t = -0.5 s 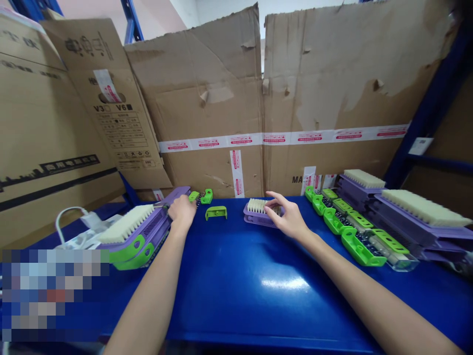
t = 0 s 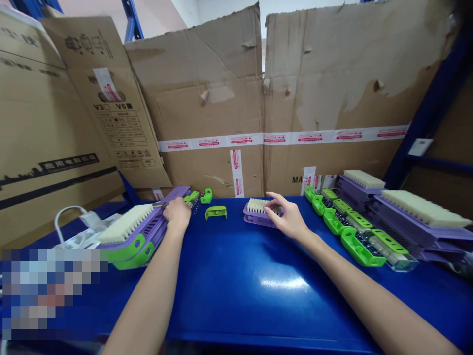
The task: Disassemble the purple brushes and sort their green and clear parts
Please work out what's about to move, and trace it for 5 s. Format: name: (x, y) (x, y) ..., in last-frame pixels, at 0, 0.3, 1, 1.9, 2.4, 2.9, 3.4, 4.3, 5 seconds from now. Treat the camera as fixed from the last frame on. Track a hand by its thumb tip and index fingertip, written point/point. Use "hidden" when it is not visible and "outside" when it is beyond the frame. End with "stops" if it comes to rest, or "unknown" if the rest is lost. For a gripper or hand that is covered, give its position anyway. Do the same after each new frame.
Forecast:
green end cap: (216, 211) (216, 211) (216, 211) (216, 208) hidden hidden hidden (202, 207) (202, 207)
left hand: (185, 205)/(182, 206) (189, 205)/(183, 206) (186, 205)/(185, 207) (209, 206)/(208, 209) (215, 204)/(209, 205) (203, 210)/(205, 208) (205, 212)/(206, 210) (257, 219)/(259, 205) (260, 216)/(255, 199)
right hand: (267, 208)/(264, 194) (267, 208)/(264, 194) (267, 208)/(265, 194) (268, 209)/(266, 194) (269, 209)/(266, 194) (269, 209)/(266, 195) (269, 209)/(266, 195) (267, 221)/(268, 197) (270, 201)/(277, 198)

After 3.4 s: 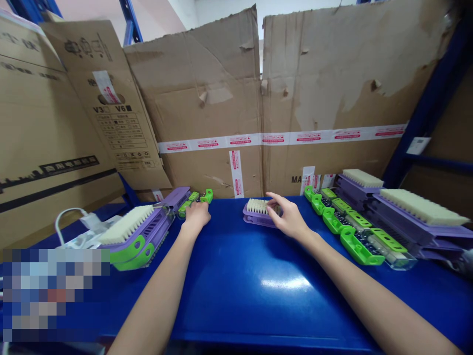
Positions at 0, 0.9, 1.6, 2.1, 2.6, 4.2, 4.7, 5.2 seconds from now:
purple brush body with white bristles: (262, 213) (263, 211) (268, 207) (268, 205) (258, 209) (181, 185) (176, 187) (176, 187)
purple brush with green end: (135, 233) (135, 233) (135, 233) (135, 233) (135, 233) (135, 233) (135, 233) (144, 230)
left hand: (204, 212)/(206, 210) (256, 219)/(258, 205) (259, 216)/(254, 199) (262, 214)/(255, 197) (261, 210)/(245, 194) (188, 187)/(162, 183) (185, 188)/(161, 181) (164, 213)/(159, 201)
right hand: (269, 209)/(265, 195) (266, 221)/(267, 197) (270, 201)/(276, 198) (270, 207)/(278, 194) (266, 205)/(267, 194) (268, 210)/(266, 198) stops

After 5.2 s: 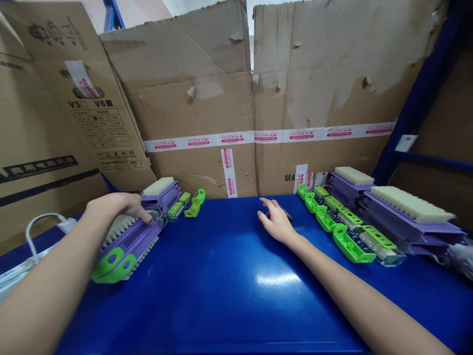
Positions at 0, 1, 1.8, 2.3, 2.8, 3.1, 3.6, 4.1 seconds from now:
purple brush with green end: (122, 240) (242, 213) (241, 217) (241, 219) (243, 216) (243, 210) (250, 212) (244, 210)
clear plastic cover: (157, 218) (260, 214) (261, 218) (262, 218) (262, 214) (263, 209) hidden hidden
left hand: (151, 217)/(145, 205) (253, 228)/(256, 202) (253, 237)/(248, 211) (252, 235)/(247, 213) (254, 233)/(250, 208) (258, 221)/(250, 199) (262, 221)/(258, 202) (259, 214)/(254, 197)
right hand: (260, 212)/(258, 199) (266, 222)/(258, 198) (255, 232)/(254, 202) (258, 231)/(253, 204) (256, 229)/(254, 199) (259, 210)/(263, 188) (269, 194)/(265, 198) (265, 193)/(265, 195)

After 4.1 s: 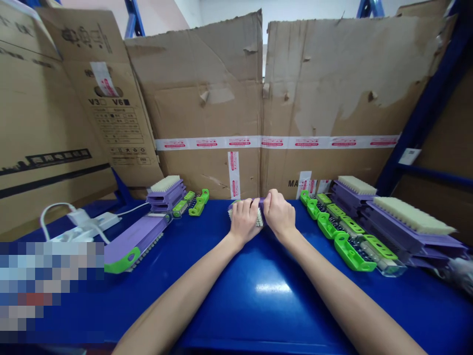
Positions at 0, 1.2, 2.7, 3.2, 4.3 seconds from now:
purple brush with green end: (250, 211) (244, 209) (234, 207) stops
small green and white brush insert: hidden (263, 209) (254, 206) stops
left hand: (262, 216)/(258, 200) (255, 217)/(252, 199) (255, 204)/(252, 198) stops
right hand: (270, 196)/(269, 198) (285, 194)/(279, 198) (281, 203)/(277, 203) (280, 201)/(275, 202) (277, 213)/(269, 207)

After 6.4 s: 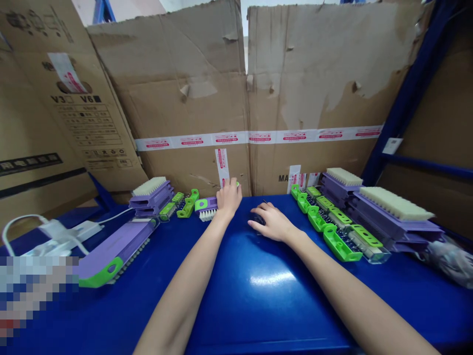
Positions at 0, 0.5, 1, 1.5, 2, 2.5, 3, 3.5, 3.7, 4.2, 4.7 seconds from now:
clear plastic cover: (258, 222) (259, 219) (260, 220) (260, 220) (258, 219) (258, 220) (242, 226) (223, 234) (214, 237) (187, 241) (187, 241)
small green and white brush insert: (237, 185) (239, 184) (255, 201) (252, 209) (256, 212) hidden hidden hidden hidden (187, 241) (187, 241)
left hand: (240, 186)/(237, 180) (243, 184)/(242, 178) (256, 203)/(259, 195) (253, 212)/(257, 207) (257, 218)/(260, 217) (257, 222)/(254, 224) (255, 222)/(249, 223) (242, 241)/(238, 238) (220, 249)/(215, 247) (143, 236)/(135, 225) unknown

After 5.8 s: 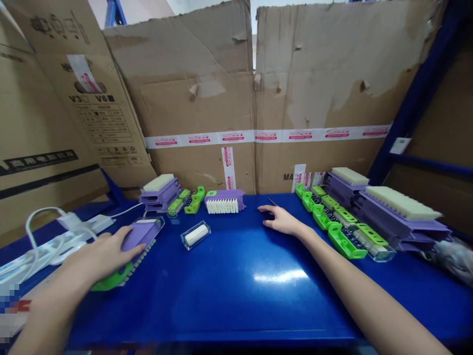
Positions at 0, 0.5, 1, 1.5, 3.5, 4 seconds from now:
purple brush with green end: (130, 249) (187, 233) (254, 237) (255, 235) hidden (137, 239)
left hand: (144, 239)/(131, 227) (194, 236)/(188, 207) (264, 233)/(258, 207) (220, 203)/(218, 191) unknown
right hand: (265, 223)/(256, 208) (264, 216)/(257, 206) (274, 200)/(268, 198) stops

